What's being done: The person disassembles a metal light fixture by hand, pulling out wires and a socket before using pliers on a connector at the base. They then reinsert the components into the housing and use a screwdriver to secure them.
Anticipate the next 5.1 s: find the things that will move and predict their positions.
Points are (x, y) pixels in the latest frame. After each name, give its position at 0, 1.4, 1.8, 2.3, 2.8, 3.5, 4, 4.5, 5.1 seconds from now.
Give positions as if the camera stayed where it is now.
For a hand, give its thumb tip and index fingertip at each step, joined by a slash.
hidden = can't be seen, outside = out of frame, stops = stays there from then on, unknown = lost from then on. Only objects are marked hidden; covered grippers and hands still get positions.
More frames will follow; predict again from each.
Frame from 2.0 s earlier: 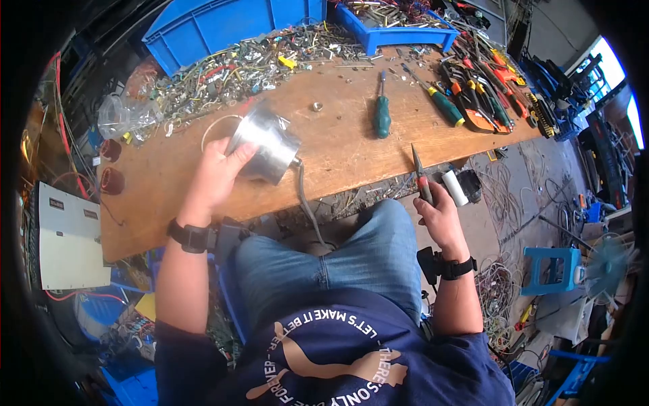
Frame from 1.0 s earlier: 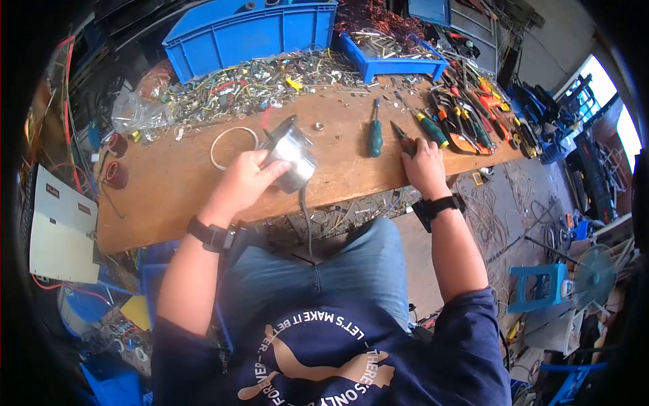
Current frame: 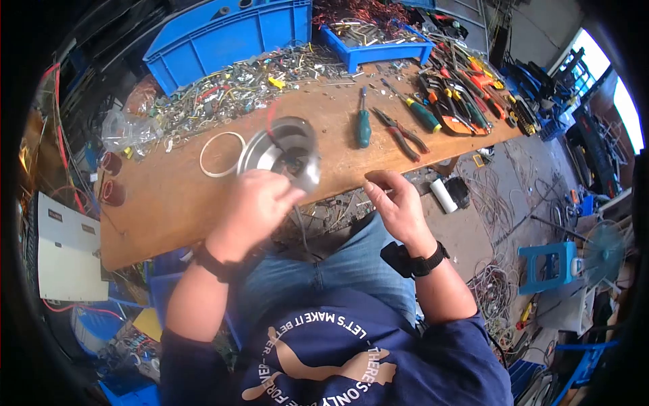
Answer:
metal light fixture housing with cable: (281, 160) (325, 1) (298, 81) (273, 152) (283, 153) (282, 153) stops
green and yellow screwdriver: (421, 113) (421, 113) (421, 113) (421, 113) (421, 113) (421, 113) (416, 109) (422, 65) (299, 88)
left hand: (295, 194)/(281, 197) (215, 201)/(202, 215) (109, 165)/(105, 151) (174, 185)/(166, 177) (237, 188)/(212, 163) (250, 175)/(258, 177) (258, 178)/(259, 184) stops
right hand: (366, 190)/(371, 177) (384, 10)/(343, 23) (360, 76)/(345, 86) (306, 138)/(316, 147) (313, 142)/(324, 146) (369, 138)/(373, 132) (427, 120)/(431, 119) (419, 65)/(434, 59) (305, 51)/(314, 32)

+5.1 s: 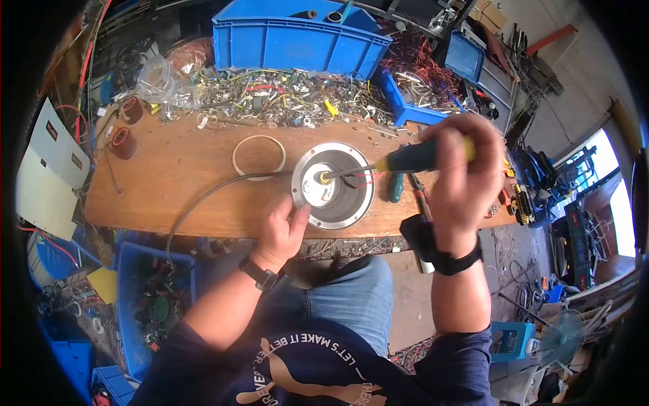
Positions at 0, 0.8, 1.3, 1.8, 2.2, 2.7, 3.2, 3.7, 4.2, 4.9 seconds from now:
green and yellow screwdriver: (414, 157) (373, 168) (452, 147) (377, 167) (375, 168) (373, 172) (371, 169) (452, 157) (391, 163) (371, 174)
left hand: (311, 204)/(301, 208) (311, 184)/(306, 181) (313, 181)/(303, 179) (309, 180)/(302, 176) (311, 181)/(307, 177) (314, 180)/(303, 177) (312, 184)/(302, 180) (310, 180)/(301, 179) (310, 181)/(301, 177) (304, 183)/(296, 181)
right hand: (436, 132)/(448, 119) (376, 130)/(388, 143) (494, 102)/(496, 121) (382, 130)/(384, 144) (379, 132)/(384, 144) (380, 137)/(382, 149) (379, 135)/(380, 146) (495, 122)/(490, 138) (391, 131)/(397, 144) (376, 139)/(380, 152)

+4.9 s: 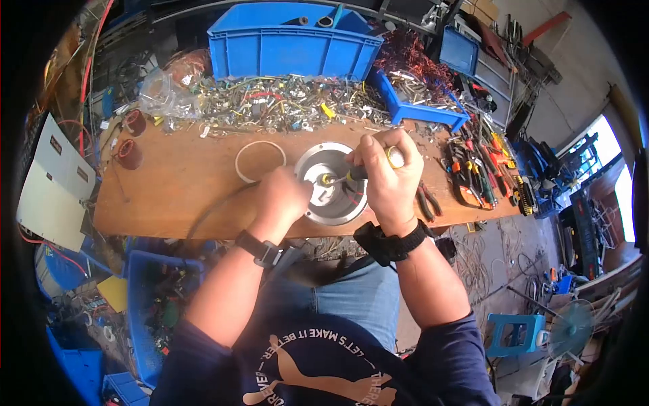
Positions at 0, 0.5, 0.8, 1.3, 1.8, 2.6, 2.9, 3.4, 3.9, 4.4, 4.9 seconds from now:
metal light fixture housing with cable: (332, 184) (332, 184) (328, 184) (327, 184) (316, 180) (338, 241) (360, 256) (339, 253) (315, 206) (299, 154) (323, 151)
green and yellow screwdriver: (360, 171) (365, 169) (389, 179) (462, 179) (442, 177) (444, 184) stops
left hand: (303, 184)/(296, 182) (304, 183)/(297, 180) (304, 182)/(295, 182) (304, 180)/(291, 175) (290, 181)/(289, 178) (290, 235)/(296, 226) (310, 241)/(315, 240) (300, 242)/(306, 237) (260, 197)/(269, 205) (275, 198)/(256, 171) (284, 207)/(271, 183)
right hand: (365, 137)/(369, 150) (364, 145)/(372, 152) (396, 170)/(399, 170) (461, 177)/(466, 174) (448, 186)/(450, 178) (353, 246)/(342, 218) (387, 243)/(371, 220) (355, 255)/(347, 238) (341, 230)/(339, 233) (327, 179)/(333, 181) (341, 184)/(350, 183)

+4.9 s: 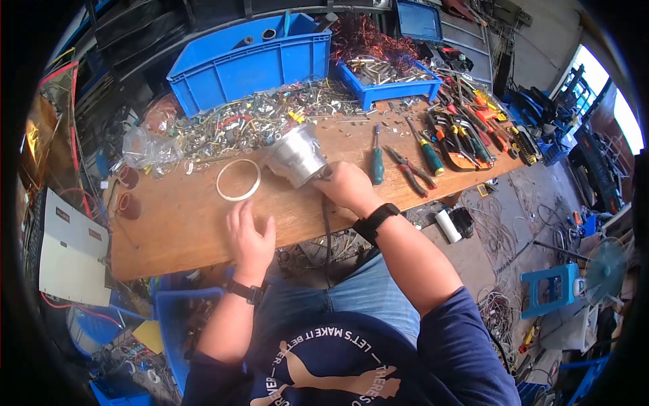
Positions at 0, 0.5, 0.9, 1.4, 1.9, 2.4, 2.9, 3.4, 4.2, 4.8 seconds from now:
metal light fixture housing with cable: (296, 156) (299, 154) (301, 152) (301, 152) (306, 151) (277, 166) (262, 205) (262, 213) (322, 266) (309, 257)
left hand: (269, 220)/(251, 200) (271, 221)/(256, 205) (273, 220)/(260, 206) (272, 203)/(258, 188) (304, 131)/(293, 141) (247, 144)/(259, 151) (212, 190)/(231, 181) (222, 216)/(240, 211) (306, 325)/(297, 323) (324, 315)/(276, 301)
right hand: (319, 184)/(329, 180) (328, 199)/(332, 188) (381, 236)/(382, 229) (395, 240)/(395, 234) (405, 246)/(406, 238) (383, 248)/(383, 241) (309, 232)/(307, 233) (315, 236)/(308, 239) (334, 258)/(323, 239) (321, 274)/(311, 254)

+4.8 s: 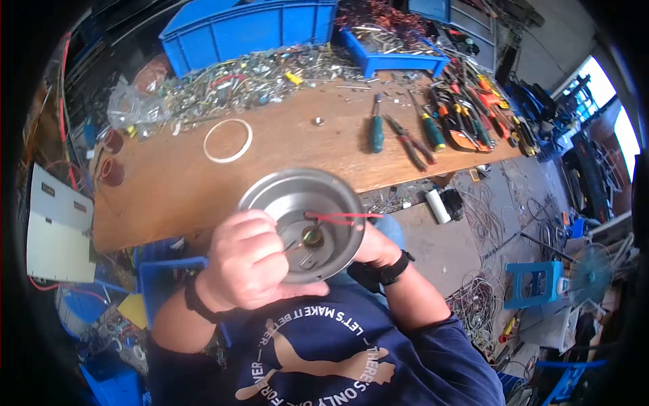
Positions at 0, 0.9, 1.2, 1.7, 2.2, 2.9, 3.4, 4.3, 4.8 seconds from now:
metal light fixture housing with cable: (302, 224) (266, 238) (263, 226) (179, 158) (270, 110) (295, 101) (293, 105) (299, 88) (280, 94)
left hand: (318, 291)/(265, 275) (227, 224)/(255, 212) (222, 218)/(246, 203) (137, 174)/(162, 148) (244, 103)/(250, 98) (275, 87)/(271, 87) (273, 90)/(262, 89) (275, 62)/(273, 76) (251, 71)/(253, 86)
right hand: (314, 245)/(304, 222) (314, 240)/(309, 229) (314, 234)/(312, 215) (339, 229)/(337, 221) (377, 217)/(375, 207) (422, 123)/(413, 114) (463, 95)/(455, 93) (440, 84)/(434, 83) (369, 89)/(368, 94)

